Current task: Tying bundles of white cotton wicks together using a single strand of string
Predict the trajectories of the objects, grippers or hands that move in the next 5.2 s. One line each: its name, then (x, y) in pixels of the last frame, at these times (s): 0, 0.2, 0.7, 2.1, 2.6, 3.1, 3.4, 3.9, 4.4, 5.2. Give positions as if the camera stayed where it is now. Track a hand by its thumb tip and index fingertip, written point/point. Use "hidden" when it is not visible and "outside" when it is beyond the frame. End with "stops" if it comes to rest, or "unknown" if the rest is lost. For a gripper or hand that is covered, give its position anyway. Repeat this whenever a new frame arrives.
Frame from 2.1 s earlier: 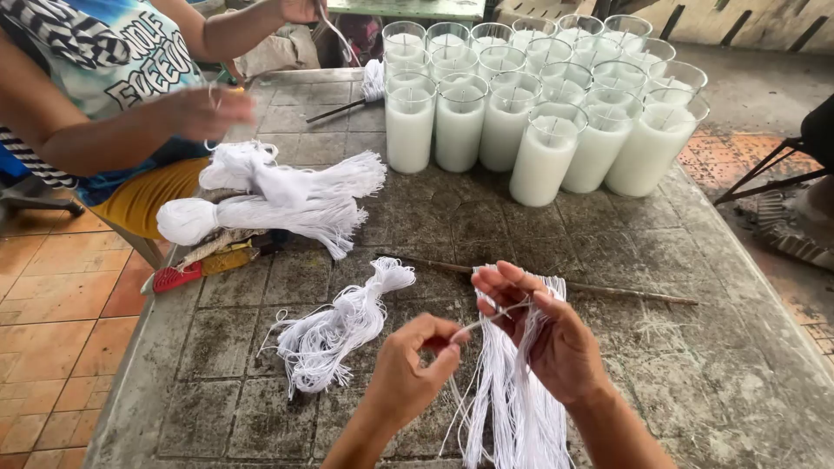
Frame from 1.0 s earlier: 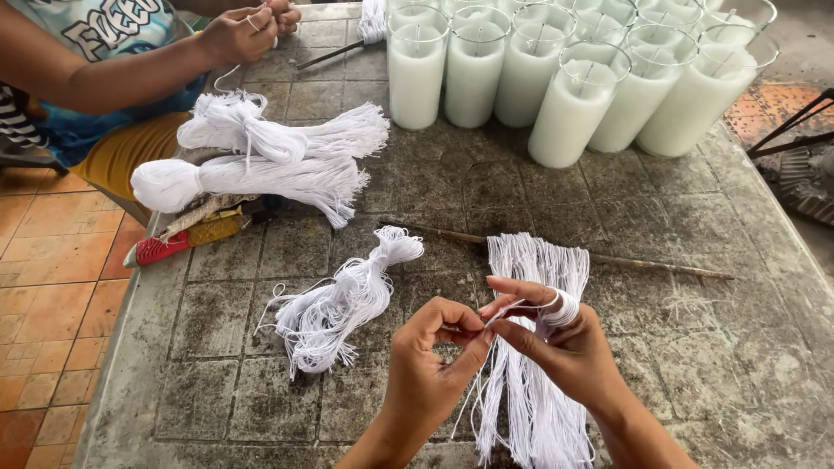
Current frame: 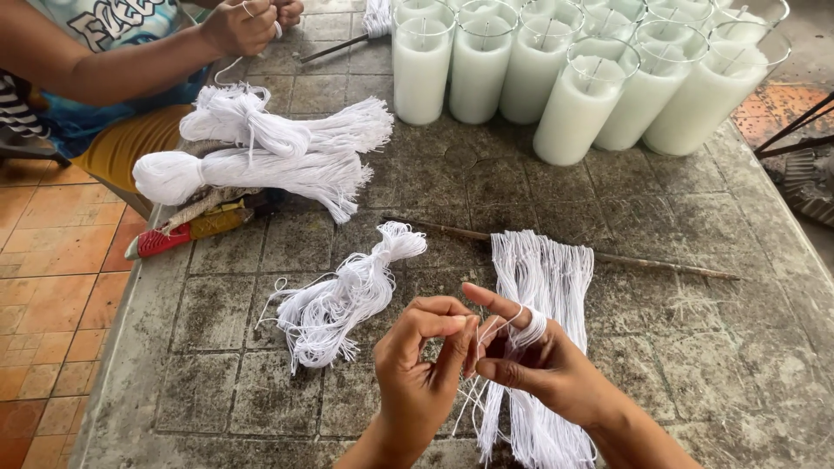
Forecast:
bunch of looped white wicks: (526, 334) (526, 336) (542, 324) (522, 319) (546, 308) (536, 303) (525, 325) (530, 315) (538, 345) (547, 326)
left hand: (472, 326)/(462, 338) (473, 328)/(463, 336) (509, 339)/(476, 303) (454, 290)/(459, 293) (488, 311)/(485, 308) (463, 319)/(472, 293) (455, 318)/(469, 333) (420, 293)/(418, 319) (445, 315)/(448, 351) (488, 335)/(500, 339)
right hand: (482, 369)/(463, 289) (482, 372)/(460, 297) (566, 278)/(542, 297) (565, 269)/(523, 270) (498, 313)/(492, 310) (512, 307)/(497, 310) (538, 288)/(530, 288) (605, 258)/(609, 311) (605, 303)/(609, 347) (579, 261)/(550, 257)

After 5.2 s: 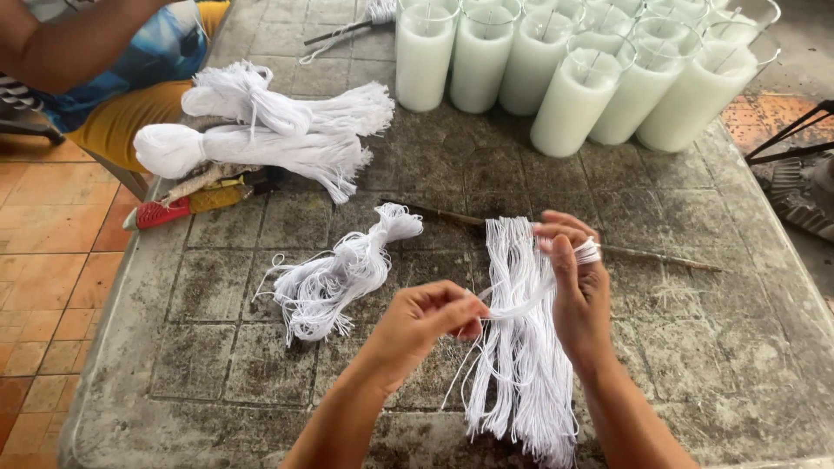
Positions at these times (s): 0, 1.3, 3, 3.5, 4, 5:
bunch of looped white wicks: (528, 302) (504, 320) hidden hidden hidden (602, 279)
left hand: (471, 309)/(482, 314) (474, 301)/(474, 262) unknown
right hand: (560, 241)/(534, 239) (524, 270)/(504, 300) unknown

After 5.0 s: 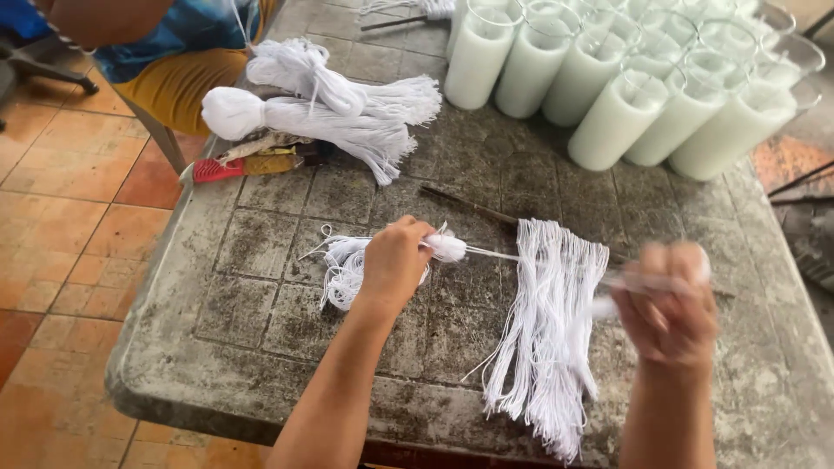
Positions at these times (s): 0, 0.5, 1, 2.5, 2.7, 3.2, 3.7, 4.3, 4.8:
bunch of looped white wicks: (639, 293) (595, 264) (606, 285) (519, 298) (552, 286) (586, 257) (564, 278) (554, 286) (573, 274)
left hand: (433, 253)/(433, 234) (518, 279)/(534, 249) (456, 296)/(456, 292) (468, 308)/(461, 309) (507, 294)/(517, 281) (465, 259)/(466, 260) (515, 305)/(520, 304) (512, 306)/(515, 298) (501, 307)/(484, 330)
right hand: (672, 297)/(672, 299) (539, 253)/(542, 246) (560, 261)/(563, 251) (475, 321)/(475, 313) (497, 296)/(503, 289) (538, 259)/(556, 229) (516, 280)/(512, 279) (527, 301)/(528, 302) (529, 275)/(526, 273)

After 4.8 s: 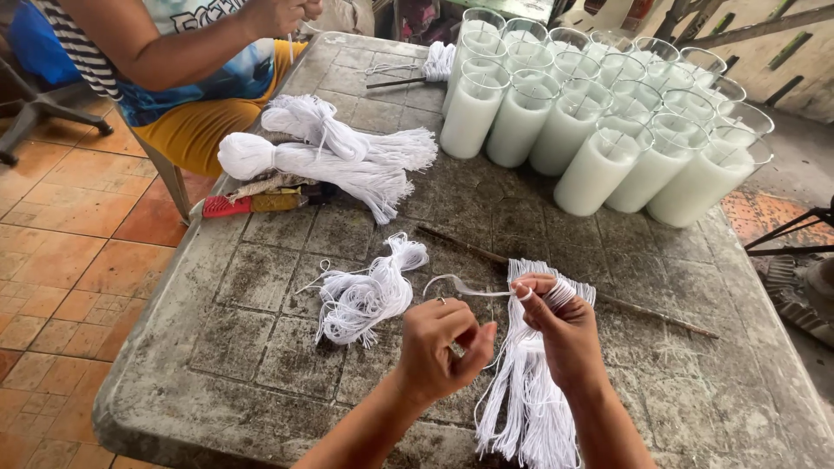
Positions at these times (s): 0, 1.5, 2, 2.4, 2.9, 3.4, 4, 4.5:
bunch of looped white wicks: (558, 297) (537, 300) (510, 306) (511, 307) (520, 309) (523, 309) (546, 306) (522, 307)
left hand: (492, 324)/(476, 346) (481, 302)/(478, 298) (470, 291)/(469, 287) (469, 293)/(468, 291) (472, 288)/(470, 287) (475, 290)/(473, 292) (467, 289)/(468, 296) (475, 303)/(474, 309)
right hand: (518, 298)/(514, 296) (503, 302)/(501, 299) (490, 310)/(487, 322) (492, 306)/(476, 311) (494, 313)/(490, 319) (498, 309)/(480, 313) (513, 302)/(501, 308) (489, 321)/(487, 279)

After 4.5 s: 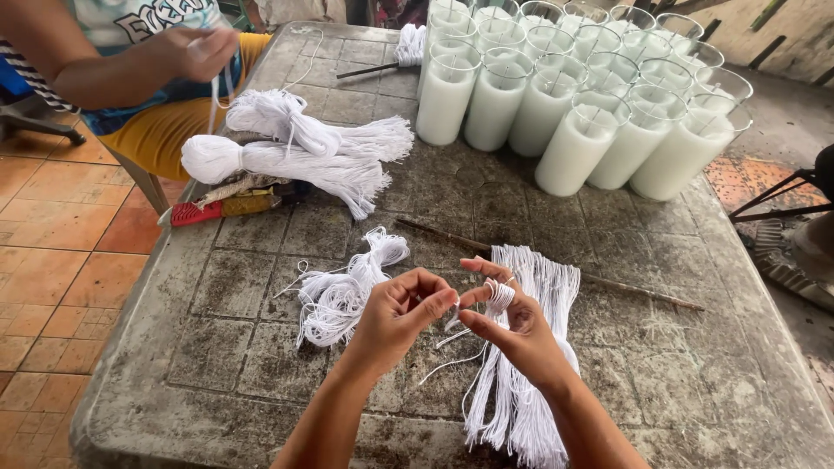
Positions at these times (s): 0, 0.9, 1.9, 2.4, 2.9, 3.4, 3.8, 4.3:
bunch of looped white wicks: (498, 301) (510, 295) (505, 290) (493, 295) (481, 313) (483, 318) (483, 318) (493, 316)
left hand: (449, 300)/(449, 306) (467, 306)/(470, 294) (467, 307)/(471, 292) (459, 297)/(464, 295) (466, 300)/(470, 297) (462, 294)/(470, 295) (460, 295)/(468, 298) (453, 297)/(463, 291)
right hand: (463, 318)/(461, 274) (478, 297)/(476, 305) (480, 293)/(475, 300) (470, 301)/(464, 301) (498, 279)/(469, 288) (493, 280)/(473, 296) (488, 282)/(467, 297) (497, 284)/(496, 284)

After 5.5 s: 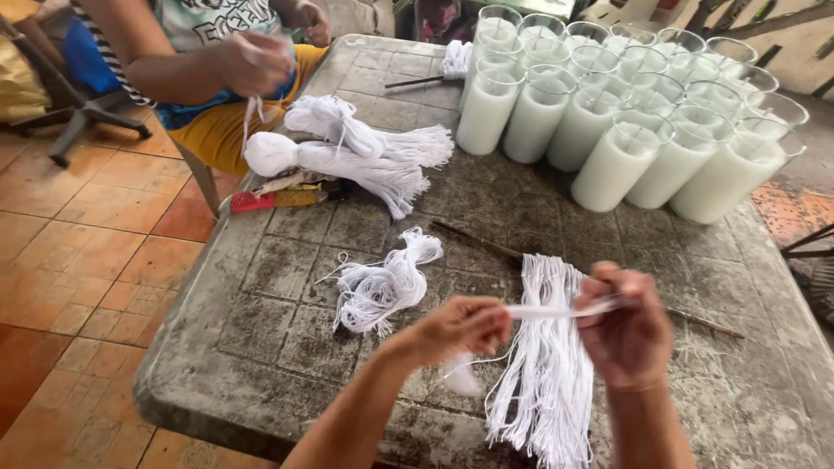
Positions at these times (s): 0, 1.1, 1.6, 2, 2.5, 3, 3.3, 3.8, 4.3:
bunch of looped white wicks: (547, 313) (543, 326) (561, 333) (558, 345) (553, 343) (564, 331) (572, 319) (533, 324) (517, 313)
tangled skein of white string: (384, 280) (434, 295) (407, 292) (399, 275) stops
left hand: (500, 310)/(505, 334) (483, 302)/(492, 291) (423, 292)/(434, 278) (451, 272)/(442, 247) (427, 285)/(444, 263) (541, 320)/(536, 277) (540, 332)/(554, 307) (477, 318)/(473, 343) (427, 309)/(420, 309)
right hand: (635, 290)/(619, 294) (526, 279)/(520, 274) (624, 275)/(614, 273) (542, 300)/(542, 303) (517, 289)/(522, 276) (516, 317)/(520, 298) (535, 307)/(530, 292) (511, 302)/(516, 296) (493, 319)/(501, 332)

